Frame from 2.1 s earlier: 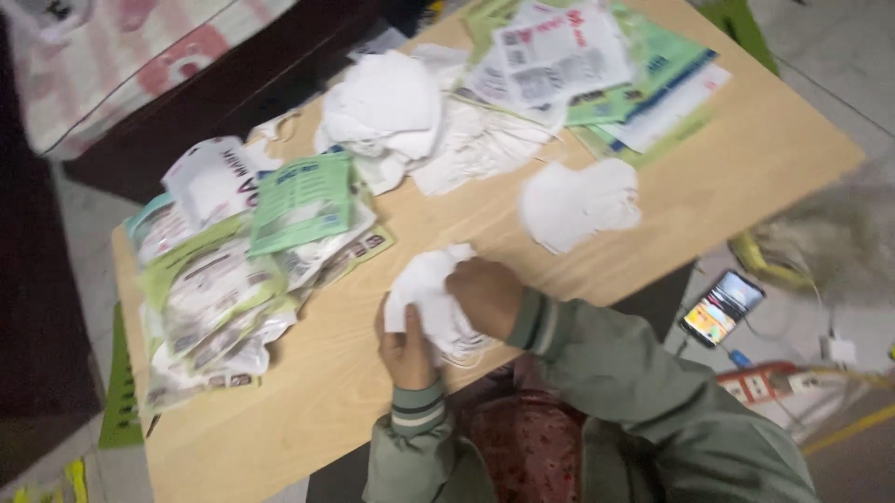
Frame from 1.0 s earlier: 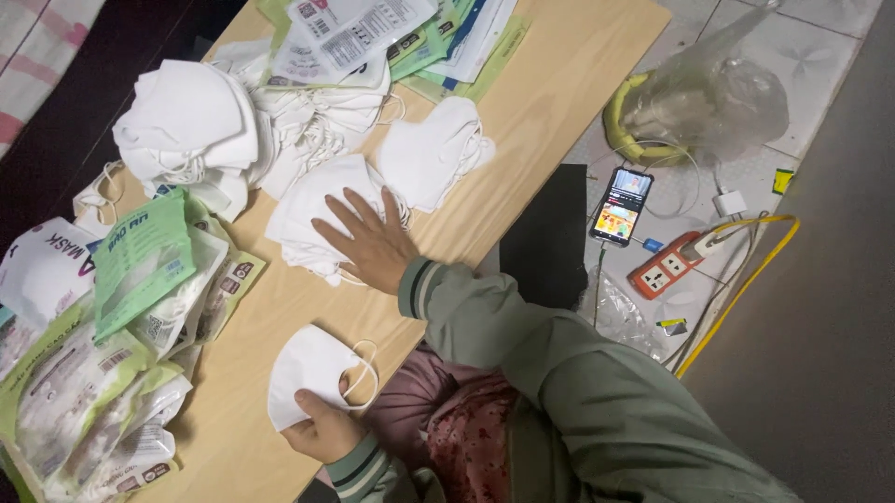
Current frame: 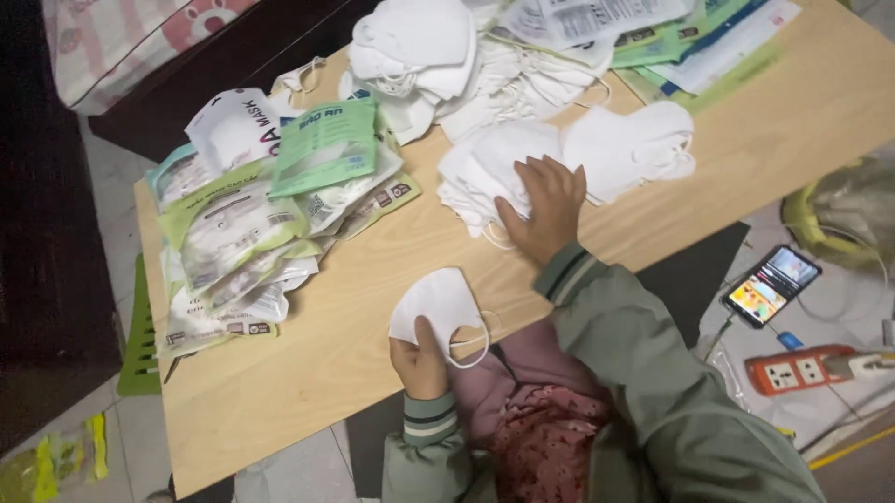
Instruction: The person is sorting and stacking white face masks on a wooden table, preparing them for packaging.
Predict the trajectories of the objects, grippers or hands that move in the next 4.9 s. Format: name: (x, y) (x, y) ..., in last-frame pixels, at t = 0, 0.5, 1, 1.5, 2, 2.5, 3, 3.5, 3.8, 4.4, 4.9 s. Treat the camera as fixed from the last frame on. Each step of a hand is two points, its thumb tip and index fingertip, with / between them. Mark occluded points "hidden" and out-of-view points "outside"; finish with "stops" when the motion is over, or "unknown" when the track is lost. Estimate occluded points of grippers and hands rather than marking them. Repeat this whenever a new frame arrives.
stack of white face masks: (438, 310) (453, 296) (437, 298) (418, 297) (415, 294) (419, 292) (418, 290) (418, 289) (410, 289) (420, 292) (428, 289)
left hand: (422, 320)/(405, 310) (439, 303)/(390, 291) (419, 307)/(384, 293) (389, 304)/(389, 293) (393, 301)/(361, 284) (399, 299)/(399, 283) (397, 298)/(383, 283) (402, 298)/(400, 284) (402, 297)/(394, 281) (401, 300)/(396, 285) (398, 299)/(389, 283)
right hand: (496, 200)/(513, 164) (504, 204)/(495, 193) (467, 319)/(454, 295) (462, 258)/(452, 245) (466, 207)/(464, 187) (487, 192)/(487, 189) (439, 260)/(439, 256) (473, 203)/(468, 191) (423, 316)/(420, 310) (479, 217)/(472, 210) (446, 268)/(441, 255)

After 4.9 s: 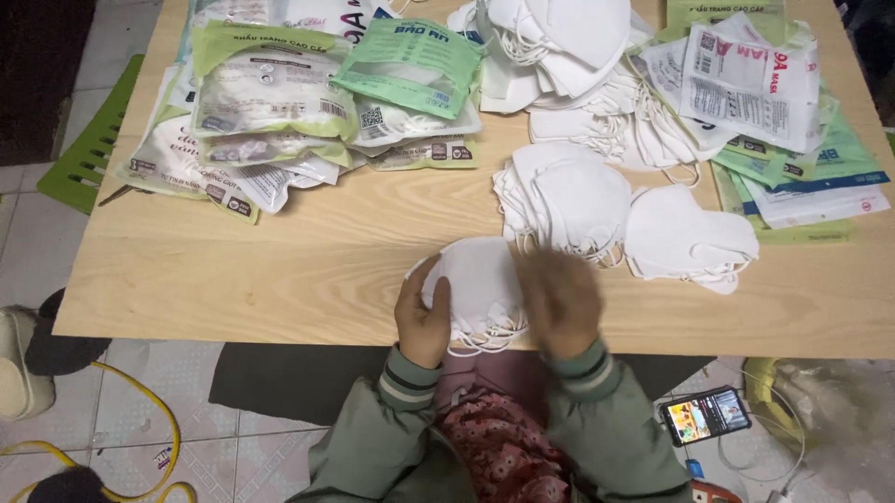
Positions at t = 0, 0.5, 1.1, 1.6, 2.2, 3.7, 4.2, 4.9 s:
left hand: (441, 278)/(437, 256) (445, 283)/(451, 267) (447, 285)/(419, 251) (435, 286)/(454, 278) (446, 287)/(452, 266) (454, 287)/(450, 270) (448, 286)/(428, 256) (450, 288)/(445, 261)
right hand: (523, 278)/(524, 262) (580, 243)/(576, 229) (547, 251)/(564, 230) (487, 325)/(476, 312) (590, 239)/(592, 231) (487, 330)/(476, 310) (551, 230)/(554, 218) (537, 244)/(556, 221)

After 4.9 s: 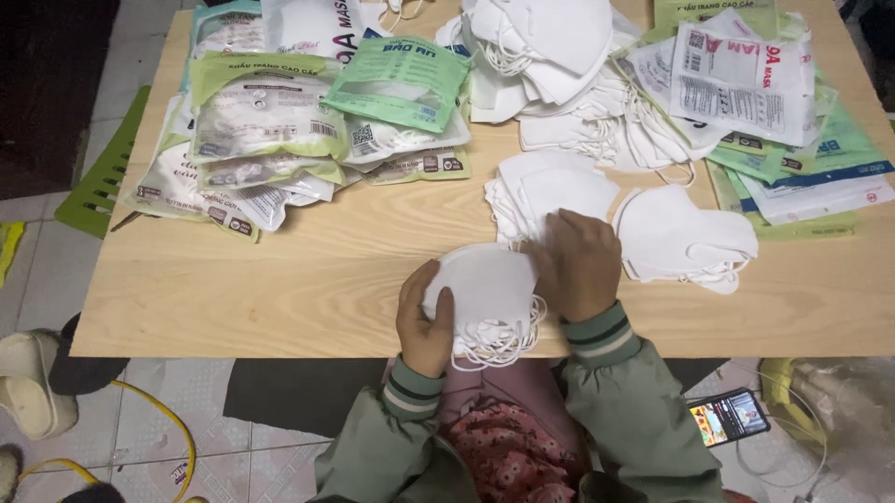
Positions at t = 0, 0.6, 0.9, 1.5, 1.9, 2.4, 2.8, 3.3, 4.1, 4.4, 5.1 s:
left hand: (444, 289)/(438, 264) (442, 290)/(451, 274) (445, 290)/(439, 265) (435, 289)/(452, 272) (445, 291)/(449, 275) (444, 293)/(448, 274) (444, 297)/(449, 277) (440, 300)/(450, 278) (450, 296)/(438, 268) (450, 295)/(442, 272) (454, 294)/(455, 281)
right hand: (529, 242)/(547, 219) (484, 330)/(473, 319) (513, 231)/(523, 209) (504, 289)/(501, 278) (543, 246)/(548, 228) (544, 265)/(540, 249) (508, 302)/(498, 282) (522, 221)/(520, 213) (537, 236)/(546, 215) (542, 254)/(547, 235) (537, 255)/(545, 235)

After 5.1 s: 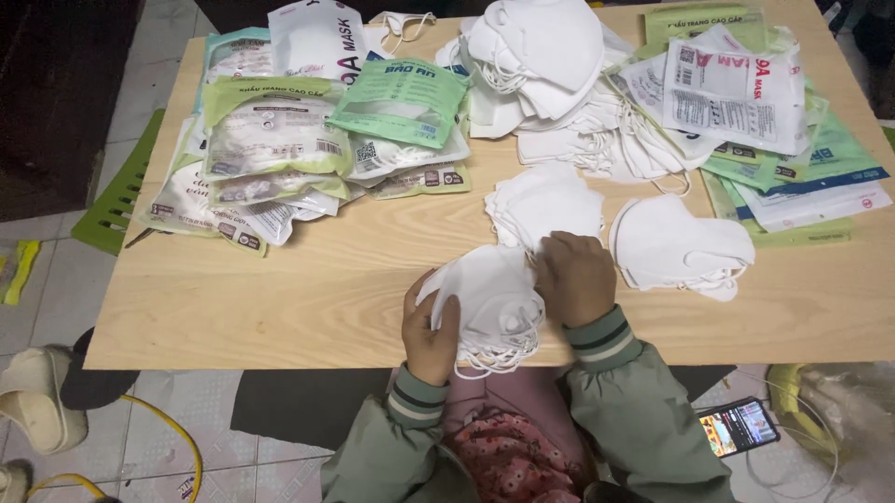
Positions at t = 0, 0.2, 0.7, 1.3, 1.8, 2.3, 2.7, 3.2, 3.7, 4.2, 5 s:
stack of white face masks: (484, 299) (484, 298) (481, 298) (482, 299) (478, 295) (482, 294) (470, 292) (493, 274) (548, 196) (509, 245) (480, 299)
left hand: (455, 298)/(456, 286) (454, 298)/(457, 286) (454, 296)/(457, 286) (454, 299)/(451, 282) (451, 302)/(452, 291) (450, 300)/(450, 289) (436, 293)/(434, 283) (471, 264)/(468, 253) (513, 190)/(507, 185) (469, 267)/(475, 253) (446, 283)/(450, 261)
right hand: (536, 260)/(543, 241) (538, 256)/(549, 239) (537, 263)/(531, 252) (518, 252)/(532, 227) (539, 265)/(529, 250) (525, 256)/(536, 230) (569, 233)/(564, 227) (546, 293)/(540, 271) (568, 205)/(559, 203) (502, 298)/(501, 287) (504, 302)/(501, 268)

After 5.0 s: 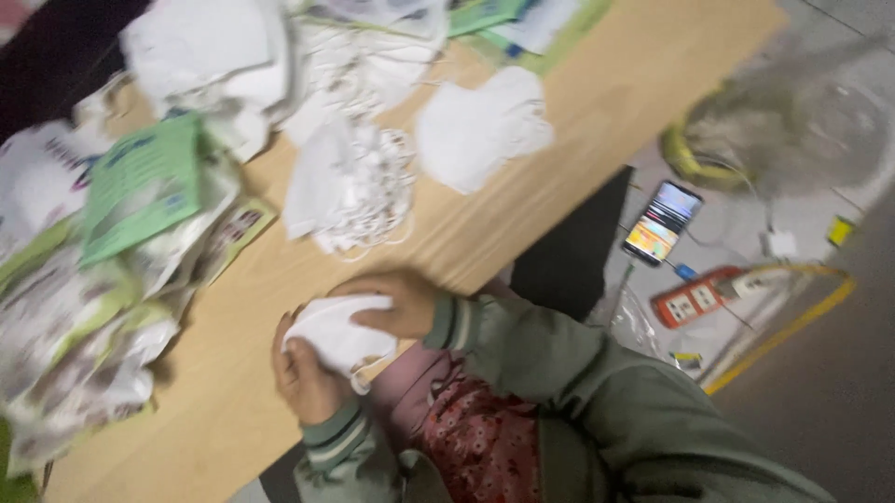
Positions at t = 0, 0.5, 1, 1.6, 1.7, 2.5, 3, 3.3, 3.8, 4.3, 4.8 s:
stack of white face masks: (340, 331) (335, 335) (349, 330) (338, 324) (339, 324) (326, 327) (322, 337) (328, 326) (339, 325) stops
left hand: (296, 343)/(291, 317) (276, 350)/(280, 329) (321, 333)/(275, 318) (315, 340)/(311, 322) (318, 340)/(312, 322) (304, 346)/(241, 346) (278, 356)/(292, 324) (307, 339)/(261, 329) (295, 344)/(292, 326) (312, 341)/(292, 326) (298, 341)/(303, 325)
right hand: (361, 319)/(336, 291) (369, 290)/(363, 261) (372, 302)/(356, 294) (348, 214)/(349, 204) (346, 215)/(353, 203) (347, 231)/(335, 211) (349, 321)/(349, 316) (337, 282)/(335, 270) (354, 272)/(359, 264) (344, 240)/(330, 214) (359, 270)/(362, 270)

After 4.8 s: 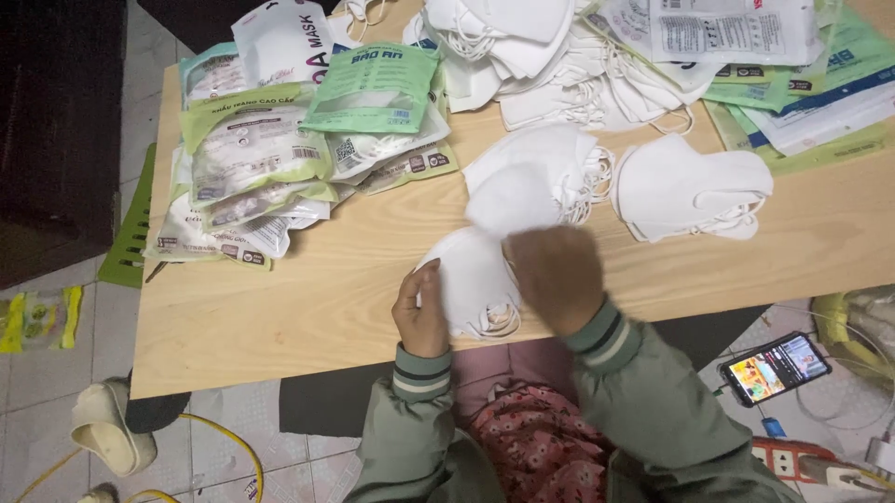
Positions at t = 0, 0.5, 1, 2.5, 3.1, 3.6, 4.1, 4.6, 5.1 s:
left hand: (429, 274)/(439, 264) (437, 280)/(433, 267) (451, 276)/(442, 252) (431, 272)/(442, 266) (440, 282)/(432, 258) (442, 278)/(444, 266) (437, 276)/(438, 259) (443, 275)/(442, 263) (452, 284)/(405, 252)
right hand: (515, 244)/(515, 246) (508, 234)/(533, 177) (512, 255)/(497, 238) (505, 198)/(503, 184) (528, 190)/(534, 165) (547, 176)/(547, 169) (478, 270)/(478, 259) (540, 182)/(537, 179) (537, 178)/(540, 172)

